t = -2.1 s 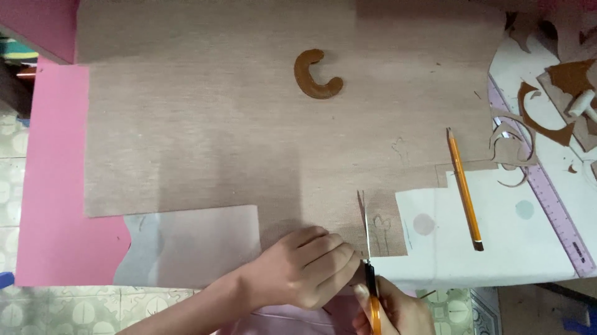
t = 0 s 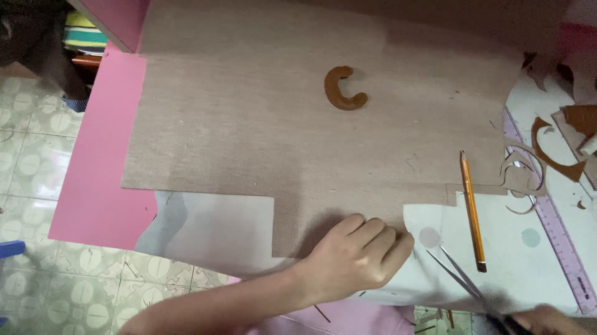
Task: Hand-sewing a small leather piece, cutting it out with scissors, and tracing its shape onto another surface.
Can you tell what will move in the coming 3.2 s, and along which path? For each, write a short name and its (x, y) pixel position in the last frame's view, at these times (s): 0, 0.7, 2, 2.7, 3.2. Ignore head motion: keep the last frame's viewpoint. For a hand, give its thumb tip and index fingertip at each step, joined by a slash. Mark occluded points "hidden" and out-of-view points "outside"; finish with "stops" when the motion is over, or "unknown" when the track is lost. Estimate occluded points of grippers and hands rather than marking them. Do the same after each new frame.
orange-handled scissors: hidden (440, 241) (429, 234) (432, 235) (461, 150)
small beige piece with traced outline: hidden (389, 247) (390, 248) (397, 254) (387, 163)
left hand: (388, 221)/(383, 249) (392, 268)/(391, 261) (389, 268)/(389, 262) (390, 279)/(393, 269) (393, 194)/(400, 188)

